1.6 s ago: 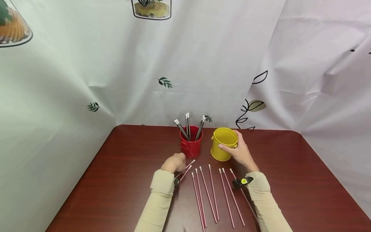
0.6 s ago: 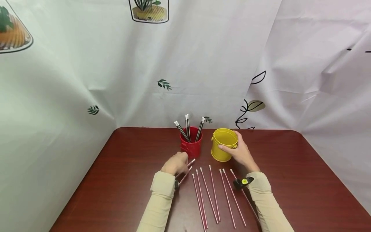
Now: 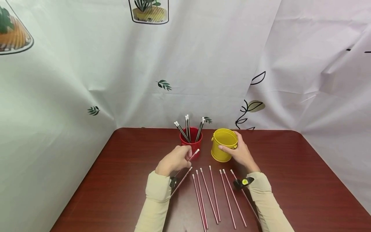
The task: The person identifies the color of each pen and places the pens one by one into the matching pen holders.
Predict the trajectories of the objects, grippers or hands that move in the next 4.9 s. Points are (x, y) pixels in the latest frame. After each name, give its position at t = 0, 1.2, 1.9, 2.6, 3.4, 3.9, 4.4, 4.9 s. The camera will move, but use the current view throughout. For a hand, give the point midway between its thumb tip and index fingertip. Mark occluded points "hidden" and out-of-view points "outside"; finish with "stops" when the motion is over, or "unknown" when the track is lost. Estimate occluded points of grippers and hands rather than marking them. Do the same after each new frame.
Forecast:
red pencil with white eraser: (184, 164) (193, 147) (207, 131) (220, 119) (221, 131) (221, 137) (217, 136) (225, 132)
left hand: (187, 163) (191, 142) (205, 129) (220, 113) (221, 130) (220, 138) (215, 138) (197, 156)

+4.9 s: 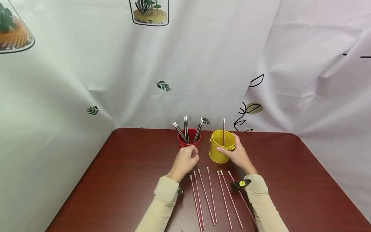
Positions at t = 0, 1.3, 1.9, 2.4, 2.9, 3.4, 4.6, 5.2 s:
red pencil with white eraser: hidden (180, 182) (181, 181) (184, 172) (186, 157) (187, 152) (208, 132) (216, 121)
left hand: (195, 157) (184, 175) (185, 175) (190, 163) (187, 146) (185, 142) (206, 124) (215, 110)

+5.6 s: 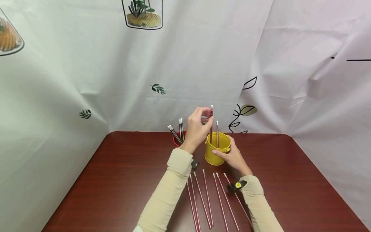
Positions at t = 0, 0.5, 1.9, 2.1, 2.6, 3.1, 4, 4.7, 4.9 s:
red pencil with white eraser: (212, 125) (215, 135) stops
red pencil with white eraser: (192, 207) (192, 207) (192, 207) (192, 207) (192, 207) (191, 208) (183, 204) (186, 192) (188, 187)
left hand: (211, 115) (214, 129) (195, 161) (194, 171) (185, 182) (184, 186) (185, 185) (189, 176) (191, 173)

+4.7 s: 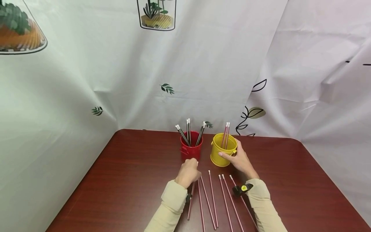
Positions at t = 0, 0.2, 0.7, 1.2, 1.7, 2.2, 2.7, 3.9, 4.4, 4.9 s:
red pencil with white eraser: (192, 191) (195, 187) (200, 172) (203, 162) (206, 159) (215, 143) (222, 132) (221, 135) (220, 139) (223, 135)
left hand: (195, 175) (198, 173) (203, 159) (205, 152) (208, 151) (215, 138) (221, 124) (219, 134) (218, 140) (209, 154)

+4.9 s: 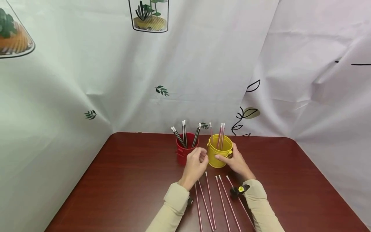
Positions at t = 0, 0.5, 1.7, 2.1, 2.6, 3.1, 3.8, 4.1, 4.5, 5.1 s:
red pencil with white eraser: (198, 206) (198, 206) (189, 203) (190, 197) (192, 188) (193, 176) (194, 164) (194, 161) (195, 160) (199, 148)
left hand: (205, 155) (195, 178) (194, 183) (194, 180) (195, 172) (194, 162) (194, 152) (194, 150) (195, 150) (199, 138)

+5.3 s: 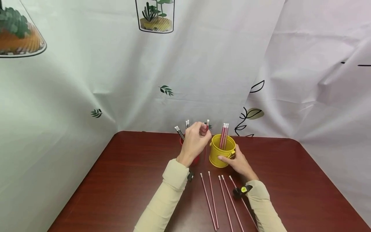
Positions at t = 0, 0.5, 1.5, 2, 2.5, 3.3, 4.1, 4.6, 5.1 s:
red pencil with white eraser: (206, 140) (213, 125) (221, 131) (220, 138) (220, 140) (221, 136) stops
left hand: (205, 131) (213, 116) (222, 124) (220, 135) (219, 140) (213, 153) (200, 176) (202, 180) (202, 183)

